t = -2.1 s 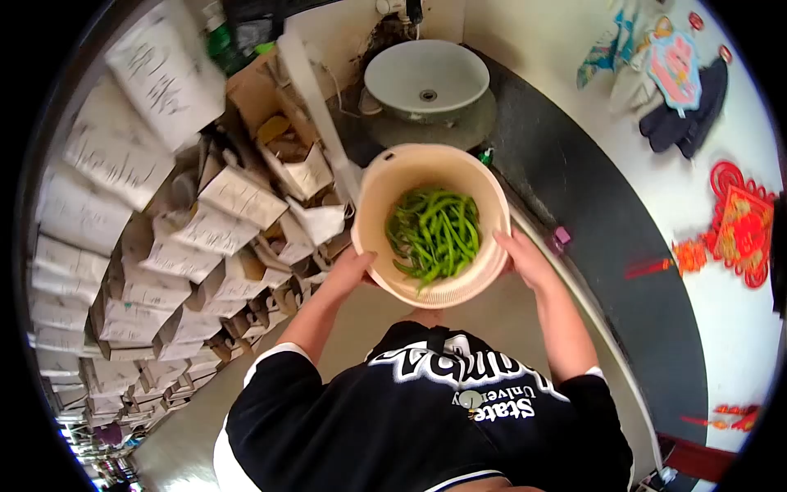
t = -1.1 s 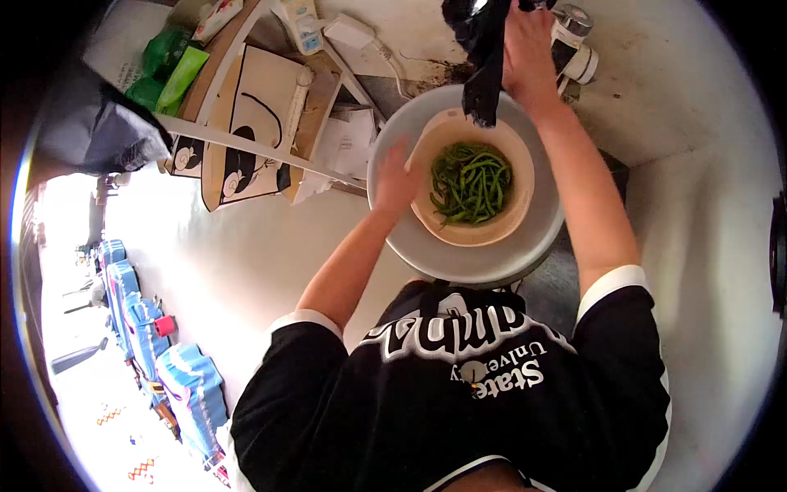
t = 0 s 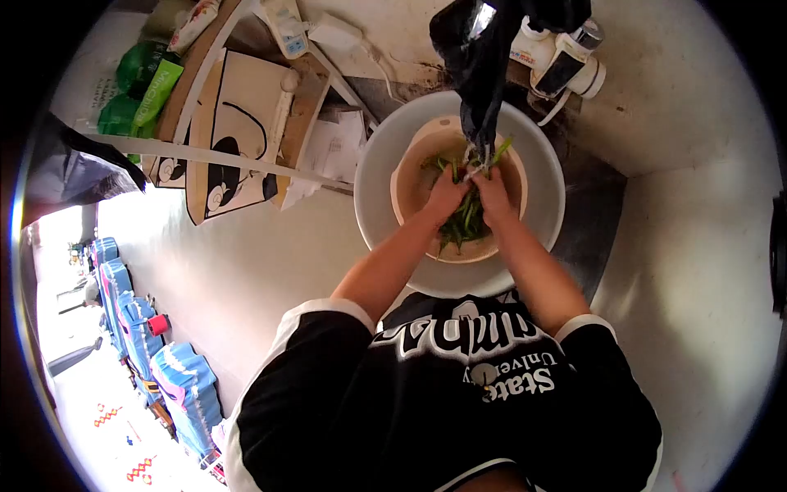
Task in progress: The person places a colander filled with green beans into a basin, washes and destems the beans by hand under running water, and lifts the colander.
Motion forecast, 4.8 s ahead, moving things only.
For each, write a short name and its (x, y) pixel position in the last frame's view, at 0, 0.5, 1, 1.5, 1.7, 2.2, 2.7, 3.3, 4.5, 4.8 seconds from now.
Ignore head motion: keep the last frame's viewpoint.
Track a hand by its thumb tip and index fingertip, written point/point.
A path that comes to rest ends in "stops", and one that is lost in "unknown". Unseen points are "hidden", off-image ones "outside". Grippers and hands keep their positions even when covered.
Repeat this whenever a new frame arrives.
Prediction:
bunch of green beans: (465, 197) (457, 196) (452, 200) (459, 204) (454, 203) (461, 199) (459, 196) (457, 207) (453, 203) (449, 197)
left hand: (464, 182)/(455, 170) (453, 186)/(450, 183) (452, 202)/(458, 204) (446, 184)/(449, 184) (465, 198)/(467, 203) (453, 203)/(447, 180) (434, 194)/(435, 167) (455, 187)/(449, 185) (445, 177)/(447, 190) (433, 193)/(434, 207)
right hand: (477, 165)/(492, 165) (467, 184)/(467, 183) (481, 175)/(469, 176) (498, 167)/(483, 172) (489, 173)/(473, 175) (488, 180)/(481, 176) (487, 192)/(483, 168) (475, 185)/(468, 179) (454, 189)/(460, 196) (449, 204)/(455, 207)

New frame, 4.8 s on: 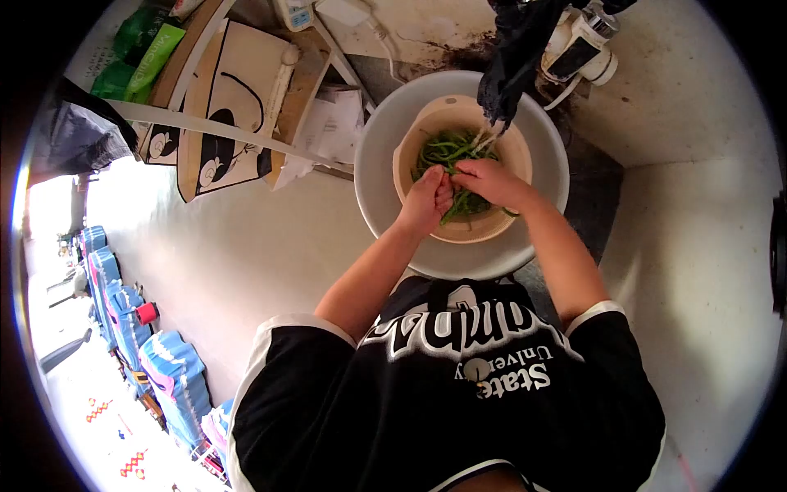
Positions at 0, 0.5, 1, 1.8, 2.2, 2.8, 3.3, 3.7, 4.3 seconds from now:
left hand: (441, 169)/(441, 183) (438, 170)/(436, 171) (444, 168)/(435, 166) (436, 144)/(443, 160) (399, 155)/(418, 152) (450, 184)/(454, 179) (462, 172)/(459, 184) (457, 163)/(455, 170) (451, 160)/(448, 156)
right hand: (457, 181)/(462, 184) (491, 160)/(481, 165) (469, 177)/(464, 165) (466, 167)/(463, 155) (462, 204)/(457, 197) (480, 151)/(473, 147) (477, 157)/(472, 157) (471, 142)/(470, 140) (471, 142)/(471, 140)

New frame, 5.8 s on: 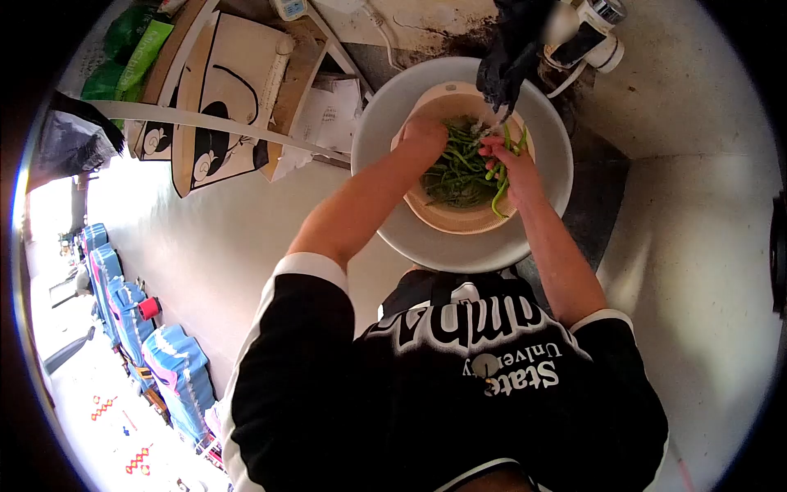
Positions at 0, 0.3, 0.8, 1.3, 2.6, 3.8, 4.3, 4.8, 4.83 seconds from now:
bunch of green beans: (469, 165) (466, 170) (459, 159) (454, 157) (477, 163) (463, 156) (467, 162) stops
left hand: (420, 145)/(423, 141) (449, 149)/(450, 145) (426, 124)/(426, 131) (416, 131)/(415, 137) (467, 158)/(458, 157) (463, 163)/(464, 172) (437, 157)/(433, 135) (451, 145)/(450, 139) (453, 148)/(452, 145)
right hand: (496, 143)/(485, 142) (479, 134)/(470, 147) (459, 168)/(458, 175) (459, 161)/(460, 161) (517, 138)/(509, 133) (555, 130)/(549, 161) (493, 144)/(493, 160) (471, 165)/(472, 145) (467, 168)/(468, 152)

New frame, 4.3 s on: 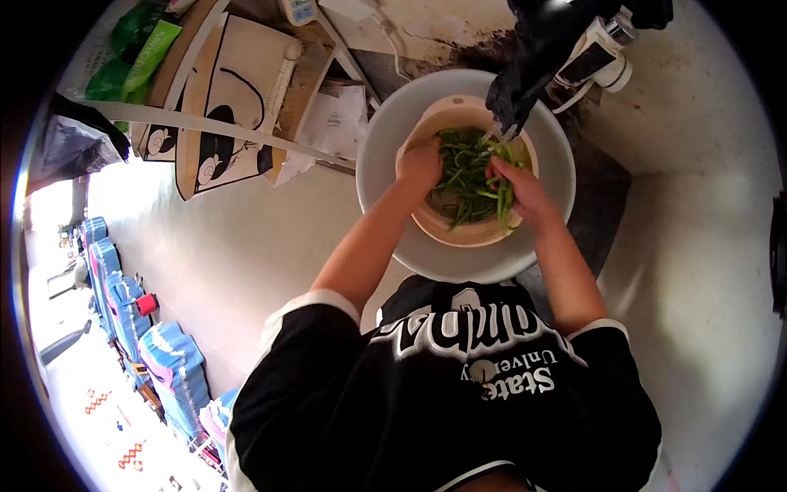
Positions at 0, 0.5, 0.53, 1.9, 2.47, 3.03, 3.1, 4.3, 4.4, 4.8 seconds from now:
peach plastic colander: (467, 171) (467, 171) (467, 171) (465, 172) (468, 169) (513, 185) (522, 188) (572, 202) (572, 202) (502, 186)
bunch of green beans: (472, 176) (466, 177) (467, 177) (460, 171) (473, 173) (540, 186) (549, 190) (606, 196) (607, 196) (504, 192)
left hand: (442, 169)/(439, 147) (457, 159)/(456, 153) (460, 162)/(458, 159) (393, 167)/(403, 170) (434, 153)/(435, 141) (505, 168)/(507, 154) (515, 170)/(517, 155) (578, 177)/(579, 159) (579, 178)/(580, 160) (482, 158)/(487, 151)
right hand: (499, 160)/(498, 175) (476, 180)/(478, 160) (472, 183)/(474, 166) (495, 181)/(477, 158) (517, 190)/(521, 170) (567, 226)/(584, 180) (576, 232)/(595, 184) (604, 273)/(633, 219) (604, 273)/(634, 219) (558, 230)/(576, 187)

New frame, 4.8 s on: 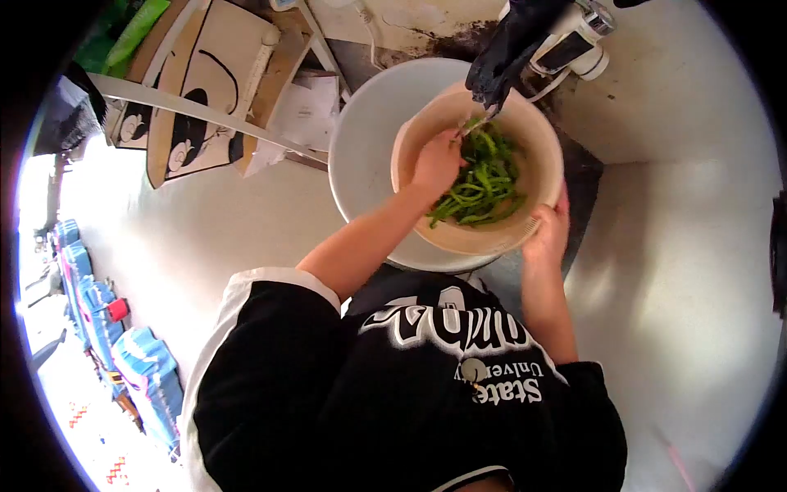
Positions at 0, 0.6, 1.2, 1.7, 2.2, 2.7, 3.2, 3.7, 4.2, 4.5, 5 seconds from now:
peach plastic colander: (478, 169) (440, 174) stops
bunch of green beans: (480, 176) (429, 180) (437, 186) (435, 179) (437, 185) (440, 180) (438, 180) (438, 185) (433, 180) stops
left hand: (458, 142)/(462, 136) (395, 141)/(402, 147) (445, 152)/(436, 154) (400, 189)/(398, 186) (435, 163)/(427, 159) (415, 158)/(414, 151) (410, 199)/(404, 195) (451, 148)/(432, 163) (443, 163)/(436, 176) (415, 131)/(408, 128) (391, 197)/(391, 192)
right hand: (535, 210)/(553, 169) (452, 160)/(454, 150) (450, 136)/(448, 140) (464, 154)/(465, 155) (445, 166)/(443, 164) (472, 139)/(462, 149) (449, 171)/(445, 179) (451, 164)/(444, 170) (452, 162)/(446, 181) (453, 129)/(440, 141) (457, 155)/(459, 138)

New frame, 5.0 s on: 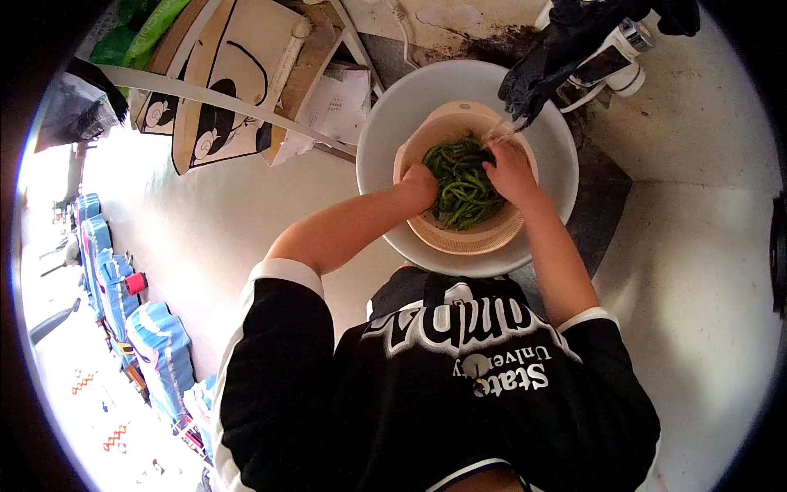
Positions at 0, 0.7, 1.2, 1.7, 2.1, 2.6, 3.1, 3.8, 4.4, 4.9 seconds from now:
left hand: (417, 198)/(418, 192) (430, 162)/(428, 154) (446, 170)/(440, 165) (462, 143)/(447, 149) (439, 123)/(450, 141) (454, 154)/(445, 155) (439, 131)/(442, 145) (420, 138)/(424, 143) (462, 116)/(467, 120) (427, 115)/(434, 125)
right hand: (486, 162)/(488, 144) (457, 191)/(455, 184) (461, 181)/(462, 175) (476, 156)/(473, 154) (478, 154)/(474, 143) (470, 157)/(473, 141) (466, 154)/(462, 147) (472, 149)/(474, 137) (469, 139)/(473, 128) (474, 158)/(474, 143)

